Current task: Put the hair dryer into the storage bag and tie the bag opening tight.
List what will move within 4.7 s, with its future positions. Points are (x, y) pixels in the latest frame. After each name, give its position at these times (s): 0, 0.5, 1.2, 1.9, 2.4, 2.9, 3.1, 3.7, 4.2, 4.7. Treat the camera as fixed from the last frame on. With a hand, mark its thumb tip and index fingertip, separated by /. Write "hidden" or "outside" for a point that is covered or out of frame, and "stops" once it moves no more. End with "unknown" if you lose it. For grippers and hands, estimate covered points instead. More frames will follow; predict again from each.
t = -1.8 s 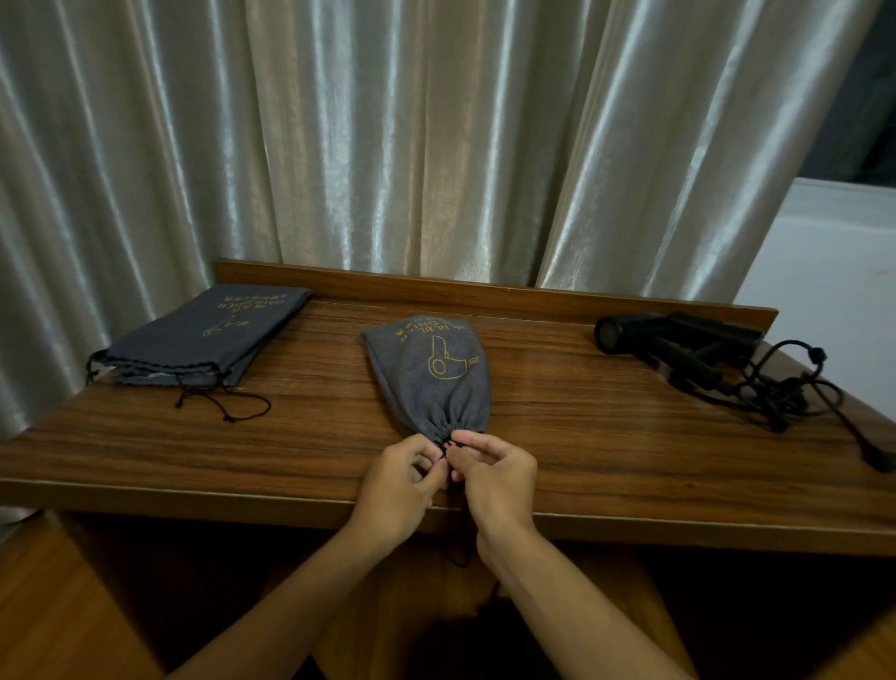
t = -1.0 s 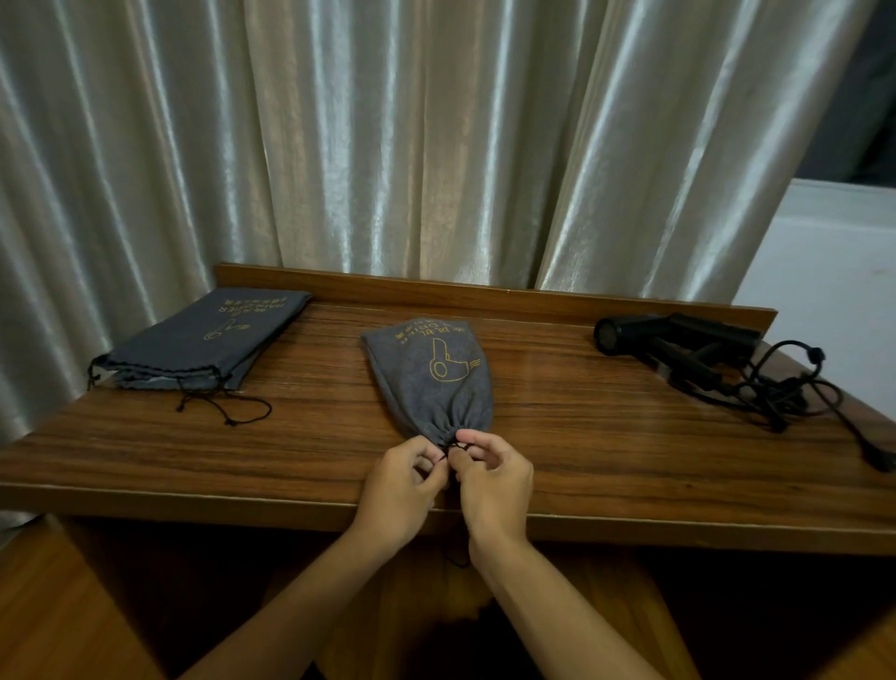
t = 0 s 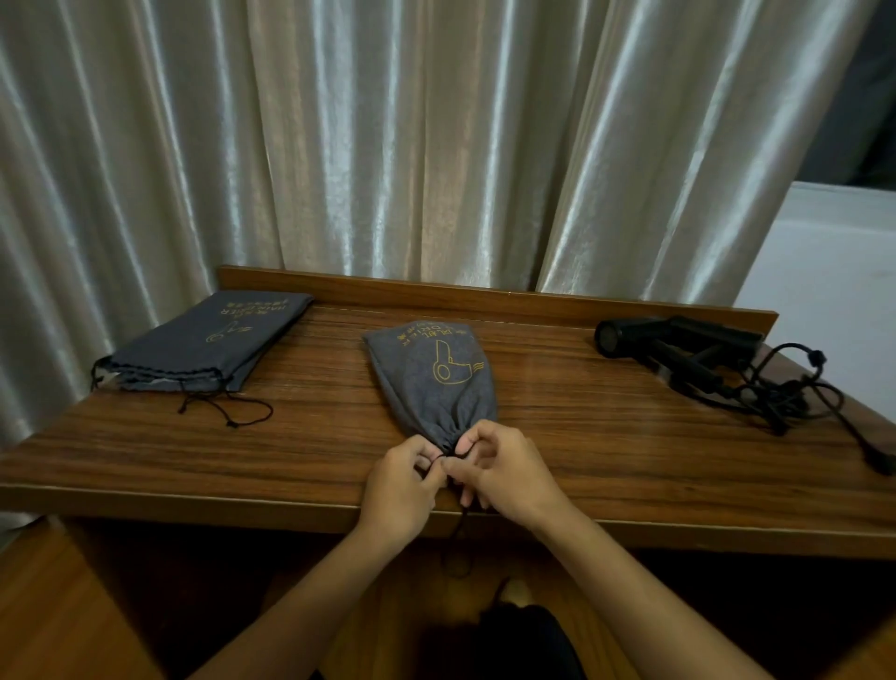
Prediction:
left hand: (445, 457)/(442, 467) (443, 456)/(443, 468) (422, 437)/(429, 441) (415, 431)/(415, 460) (389, 415)/(399, 433) (383, 415)/(377, 452) (381, 442)/(369, 448) (445, 461)/(422, 450) (407, 448)/(398, 455) (371, 430)/(372, 437)
right hand: (448, 464)/(460, 457) (473, 442)/(481, 450) (547, 398)/(552, 431) (526, 417)/(509, 432) (595, 413)/(577, 413) (591, 396)/(579, 414) (529, 432)/(533, 442) (462, 432)/(467, 436) (521, 374)/(522, 389) (536, 406)/(526, 412)

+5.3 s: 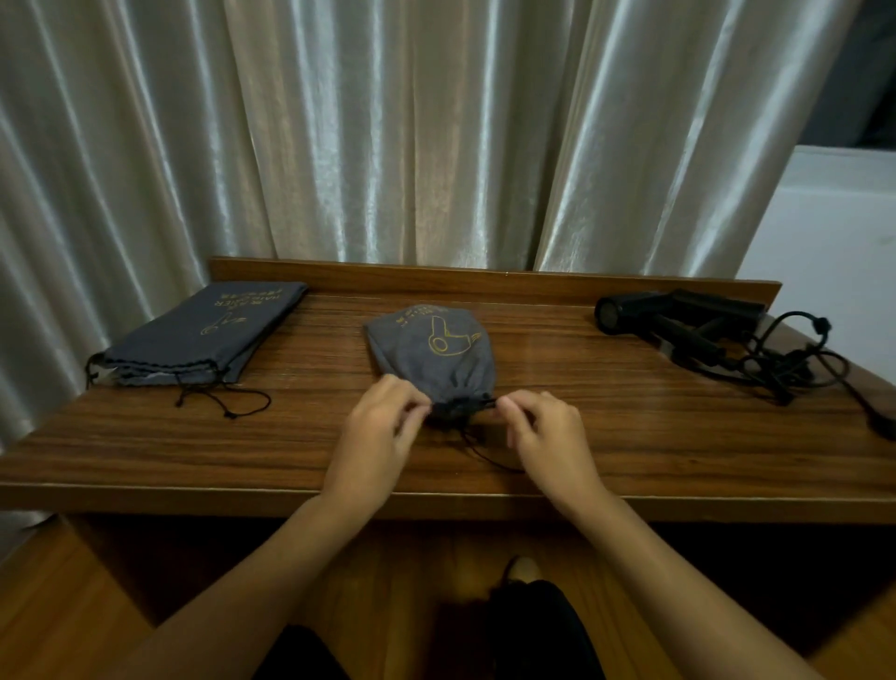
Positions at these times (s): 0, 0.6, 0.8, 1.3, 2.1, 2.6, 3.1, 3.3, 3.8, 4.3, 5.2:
filled gray drawstring bag: (434, 358) (437, 354) (438, 354) (442, 355) (452, 354) (455, 333) (427, 355) (430, 357) (445, 339) (430, 344) (424, 344)
left hand: (423, 407)/(425, 407) (474, 430)/(475, 416) (463, 411)/(454, 414) (405, 362)/(406, 379) (443, 332)/(455, 329) (460, 342)/(461, 329) (318, 349)/(330, 339) (350, 333)/(357, 333) (418, 318)/(417, 327) (395, 365)/(401, 361) (442, 390)/(440, 390)
right hand: (504, 398)/(493, 421) (511, 407)/(506, 431) (517, 418)/(489, 387) (482, 382)/(501, 416) (493, 335)/(475, 347) (418, 387)/(418, 387) (521, 357)/(507, 350) (516, 338)/(504, 334) (396, 382)/(383, 381) (432, 359)/(413, 380) (452, 349)/(438, 360)

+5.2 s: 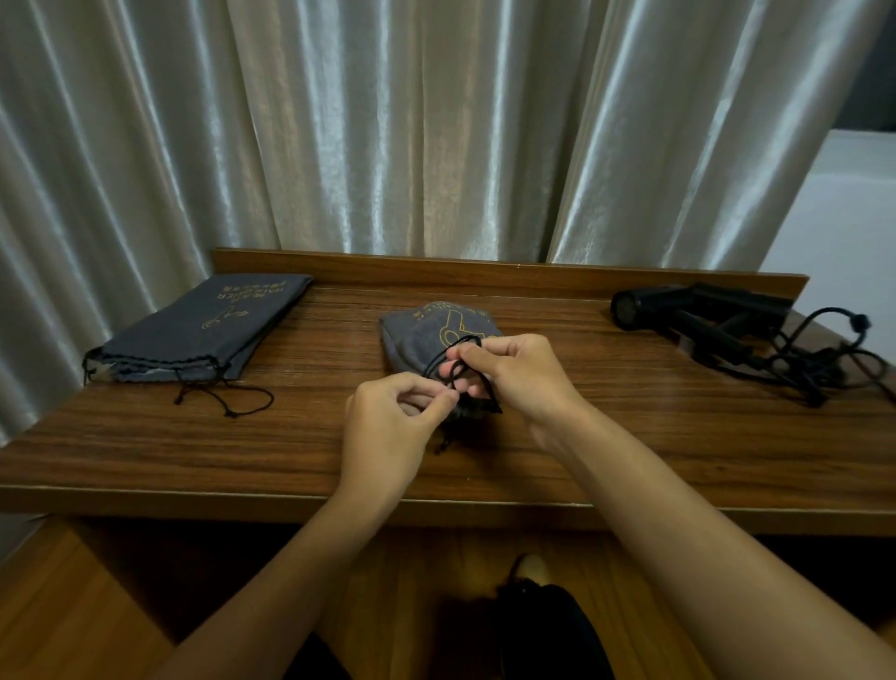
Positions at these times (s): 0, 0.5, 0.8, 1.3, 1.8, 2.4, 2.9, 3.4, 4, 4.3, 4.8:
filled gray drawstring bag: (434, 342) (433, 333) (433, 334) (440, 339) (444, 337) (441, 350) (439, 353) (439, 353) (443, 359) (443, 361) (440, 371)
left hand: (454, 392)/(452, 392) (471, 387)/(451, 363) (479, 399)/(467, 373) (479, 395)/(457, 394) (460, 382)/(446, 385) (456, 397)/(442, 396) (445, 396)/(435, 411) (442, 394)/(434, 410) (433, 379)/(448, 395) (408, 371)/(411, 382) (302, 403)/(314, 397)
right hand: (465, 348)/(450, 360) (473, 340)/(456, 353) (467, 344)/(456, 360) (476, 361)/(472, 386) (480, 365)/(469, 350) (490, 369)/(475, 377) (495, 377)/(481, 388) (488, 379)/(473, 388) (491, 386)/(477, 396) (504, 385)/(487, 394) (594, 392)/(578, 393)

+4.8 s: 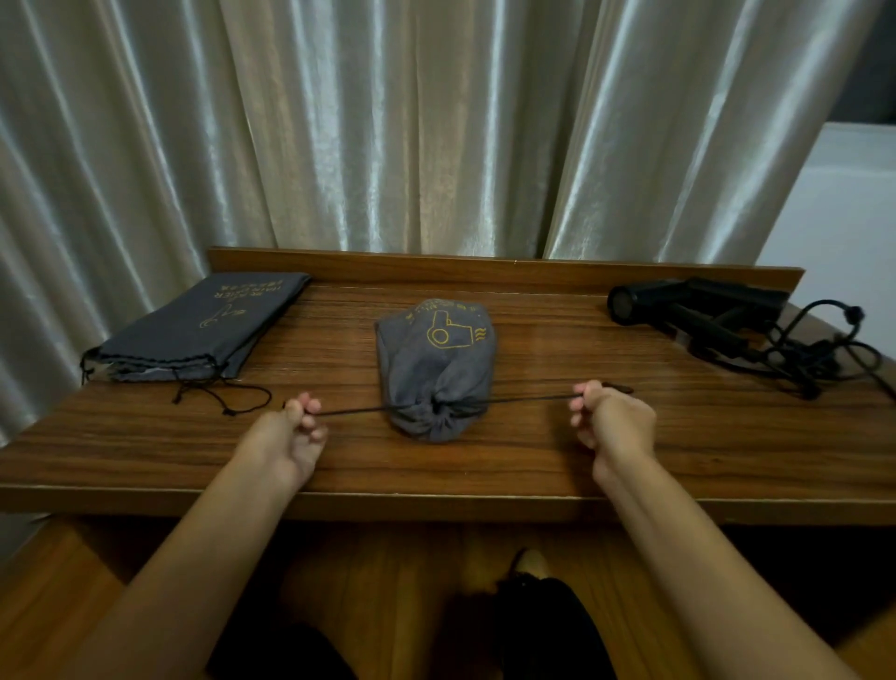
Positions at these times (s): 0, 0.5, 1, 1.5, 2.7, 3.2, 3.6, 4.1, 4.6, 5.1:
filled gray drawstring bag: (437, 367) (437, 368) (441, 356) (435, 344) (438, 345) (438, 341) (437, 350) stops
left hand: (300, 401)/(312, 394) (354, 409)/(339, 396) (354, 412)/(371, 419) (429, 364)/(433, 356) (444, 380)/(419, 363) (436, 383)/(433, 354) (431, 394)/(419, 355) (423, 393)/(411, 362) (419, 397)/(424, 395) (430, 399)/(414, 389)
right hand: (590, 386)/(574, 387) (501, 410)/(518, 395) (494, 386)/(489, 404) (466, 341)/(457, 349) (445, 368)/(439, 369) (429, 365)/(426, 386) (440, 377)/(433, 380) (438, 377)/(430, 376) stops

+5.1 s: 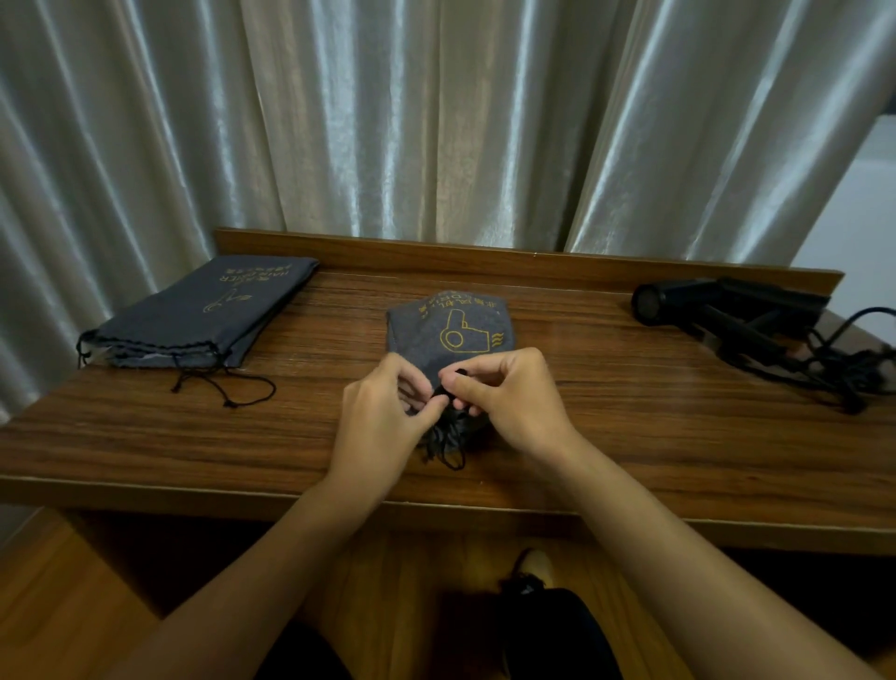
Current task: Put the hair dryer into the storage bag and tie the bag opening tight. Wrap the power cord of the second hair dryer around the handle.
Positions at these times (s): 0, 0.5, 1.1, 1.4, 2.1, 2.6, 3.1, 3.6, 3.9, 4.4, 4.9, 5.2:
filled gray drawstring bag: (449, 346) (451, 348) (450, 354) (452, 358) (450, 362) (390, 314) (365, 292) stops
large black hair dryer with cord: (685, 306) (685, 306) (685, 306) (685, 306) (685, 306) (685, 306) (685, 306) (685, 306) (658, 313) (446, 373) (447, 391) (365, 388)
left hand: (446, 400)/(430, 388) (440, 396)/(434, 391) (427, 397)/(431, 394) (405, 395)/(403, 405) (384, 389)/(388, 390) (296, 346)/(296, 347) (356, 360)/(345, 341) (366, 365)/(352, 353) (365, 361)/(352, 349) (360, 349)/(360, 332) (446, 438)/(437, 398) (529, 421)/(501, 396)
right hand: (448, 377)/(443, 378) (450, 380)/(450, 370) (452, 386)/(451, 376) (471, 386)/(467, 380) (480, 393)/(511, 339) (387, 324)/(415, 281) (459, 343)/(476, 316) (693, 347)/(736, 313) (695, 351)/(703, 330) (512, 405)/(505, 358) (620, 370)/(614, 362) (617, 389)/(609, 350)

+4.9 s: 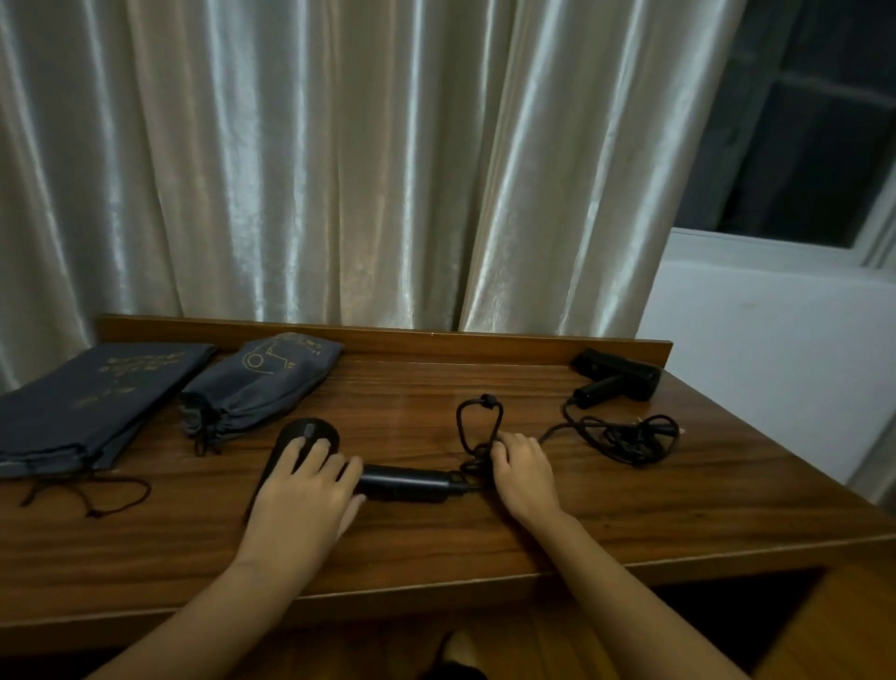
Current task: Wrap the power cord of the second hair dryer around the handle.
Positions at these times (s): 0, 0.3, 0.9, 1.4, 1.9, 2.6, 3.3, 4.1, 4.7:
large black hair dryer with cord: (343, 474) (253, 480) (244, 482) (177, 493) (166, 490) (164, 490) (185, 476) (180, 477) (170, 484)
left hand: (338, 523)/(329, 483) (413, 498)/(391, 475) (412, 496)/(390, 485) (369, 487)/(356, 477) (385, 479)/(356, 476) (347, 464)/(354, 458) (358, 470)/(368, 459) (354, 482)/(350, 475) (369, 464)/(351, 470)
right hand: (500, 439)/(497, 432) (496, 458)/(487, 423) (553, 420)/(557, 397) (466, 433)/(441, 442) (482, 463)/(463, 427) (502, 442)/(505, 465) (401, 458)/(400, 479) (350, 483)/(368, 474) (403, 389)/(395, 397)

